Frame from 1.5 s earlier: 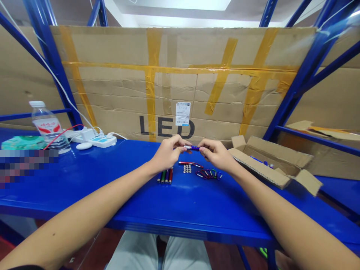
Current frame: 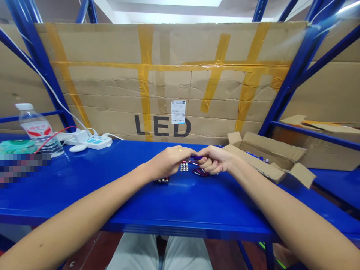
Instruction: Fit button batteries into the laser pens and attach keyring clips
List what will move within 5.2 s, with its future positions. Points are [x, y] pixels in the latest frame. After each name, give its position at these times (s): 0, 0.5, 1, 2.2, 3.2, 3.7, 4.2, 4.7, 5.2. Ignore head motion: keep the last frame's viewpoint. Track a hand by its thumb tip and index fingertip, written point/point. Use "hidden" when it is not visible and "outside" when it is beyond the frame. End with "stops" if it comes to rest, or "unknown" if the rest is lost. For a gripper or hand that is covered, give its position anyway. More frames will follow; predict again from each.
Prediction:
blue laser pen: [195, 157] [193, 152] [189, 140] [188, 146] [187, 145] [191, 145] [189, 146] [192, 152] [196, 156]
left hand: [183, 157]/[195, 160] [184, 151]/[188, 153] [184, 140]/[177, 142] [181, 146]/[180, 147] [182, 147]/[182, 146] [186, 146]/[184, 146] [181, 146]/[183, 147] [181, 150]/[186, 153] [189, 161]/[188, 166]
right hand: [194, 157]/[205, 158] [191, 147]/[197, 153] [195, 145]/[196, 140] [194, 146]/[193, 151] [194, 142]/[193, 146] [198, 141]/[201, 148] [193, 137]/[202, 149] [195, 148]/[202, 153] [194, 154]/[203, 156]

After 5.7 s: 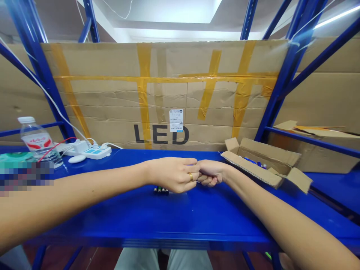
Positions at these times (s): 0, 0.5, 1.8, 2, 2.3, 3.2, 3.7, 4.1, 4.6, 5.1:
blue laser pen: hidden hidden [186, 155] [187, 156] [185, 156] [187, 161] [190, 164] [186, 164] stops
left hand: [195, 182]/[188, 189] [193, 179]/[191, 185] [181, 155]/[180, 156] [181, 155]/[180, 158] [181, 156]/[179, 160] [185, 162]/[181, 164] [188, 162]/[183, 165] [184, 164]/[184, 168] [183, 166]/[185, 170] [184, 164]/[188, 168]
right hand: [186, 170]/[200, 170] [191, 168]/[202, 167] [186, 158]/[184, 155] [187, 158]/[185, 155] [188, 159]/[185, 157] [188, 164]/[186, 163] [187, 166]/[190, 168] [185, 164]/[192, 165] [187, 165]/[195, 164] [188, 163]/[197, 164]

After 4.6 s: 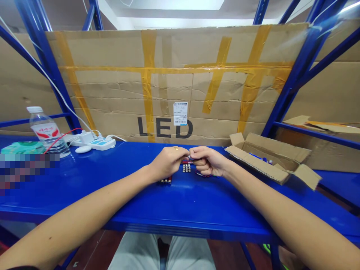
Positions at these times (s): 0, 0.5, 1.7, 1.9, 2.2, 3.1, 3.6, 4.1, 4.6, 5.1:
left hand: [186, 158]/[188, 161] [187, 156]/[191, 160] [186, 153]/[185, 155] [188, 151]/[185, 154] [190, 152]/[185, 155] [187, 156]/[188, 159] stops
right hand: [190, 157]/[199, 156] [191, 155]/[200, 156] [189, 153]/[188, 154] [189, 152]/[187, 152] [189, 154]/[188, 155] [189, 155]/[195, 157] [188, 154]/[192, 160] [192, 158]/[194, 151] [189, 154]/[197, 153] [188, 152]/[198, 155]

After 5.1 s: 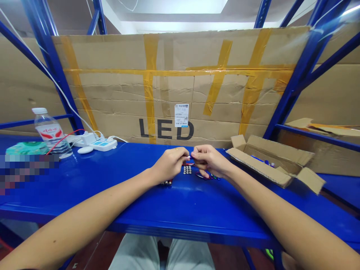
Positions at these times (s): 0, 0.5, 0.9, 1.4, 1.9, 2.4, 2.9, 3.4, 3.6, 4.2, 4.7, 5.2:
blue laser pen: [191, 157] [193, 158] [196, 157] [199, 156] [191, 157] [193, 159] [195, 157] [196, 155] [194, 155] [188, 155] [183, 152] [180, 146]
left hand: [186, 156]/[188, 160] [187, 157]/[189, 161] [188, 156]/[188, 160] [191, 155]/[190, 158] [187, 156]/[189, 160] [189, 159]/[192, 161] [190, 156]/[192, 158] [190, 154]/[190, 154] [187, 152]/[190, 150] [190, 164]/[190, 146] [186, 160]/[184, 142] [185, 155]/[180, 139]
right hand: [189, 153]/[199, 157] [188, 152]/[192, 158] [195, 162]/[196, 154] [191, 159]/[197, 154] [190, 156]/[196, 158] [190, 157]/[194, 159] [192, 154]/[194, 157] [191, 151]/[192, 156] [188, 148]/[188, 154] [190, 145]/[190, 151] [202, 177]/[201, 178] [195, 164]/[194, 165]

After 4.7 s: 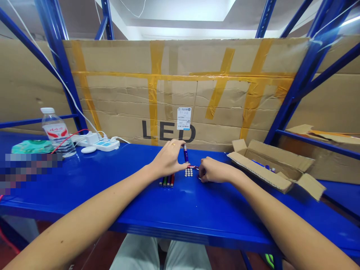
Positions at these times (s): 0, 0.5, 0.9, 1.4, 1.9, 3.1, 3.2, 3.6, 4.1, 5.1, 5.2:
blue laser pen: [186, 154] [182, 149] [178, 155] [182, 156] [186, 159] [184, 155] [186, 154] [188, 153] [189, 157] [191, 154] [192, 153]
blue keyring clip: hidden [196, 164] [193, 154] [194, 151] [190, 153] [190, 152] hidden hidden hidden hidden hidden
left hand: [188, 163]/[187, 145] [188, 158]/[183, 142] [184, 153]/[184, 148] [187, 154]/[187, 157] [190, 157]/[189, 160] [188, 154]/[187, 154] [186, 155]/[186, 152] [184, 150]/[182, 149] [187, 148]/[187, 150] [165, 132]/[183, 140] [165, 132]/[183, 138]
right hand: [204, 180]/[202, 181] [197, 167]/[196, 168] [194, 155]/[188, 148] [194, 154]/[190, 149] [193, 154]/[190, 149] [191, 156]/[190, 150] unknown

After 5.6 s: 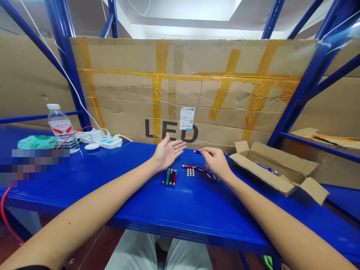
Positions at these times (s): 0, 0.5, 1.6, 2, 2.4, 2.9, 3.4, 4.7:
blue laser pen: [199, 152] [196, 152] [191, 158] [183, 154] [188, 155] [221, 144] hidden hidden
red keyring clip: hidden hidden hidden hidden hidden [207, 176] [207, 176] [199, 161]
left hand: [170, 132]/[186, 139] [171, 133]/[188, 142] [192, 160]/[194, 157] [183, 153]/[189, 151] [189, 155]/[190, 155] [181, 146]/[181, 149] [180, 154]/[181, 155] [184, 176]/[185, 171]
right hand: [202, 151]/[196, 154] [199, 152]/[194, 154] [197, 164]/[190, 152] [199, 161]/[195, 151] [193, 157]/[188, 155] [225, 140]/[223, 144] [254, 161]/[253, 162] [202, 168]/[202, 163]

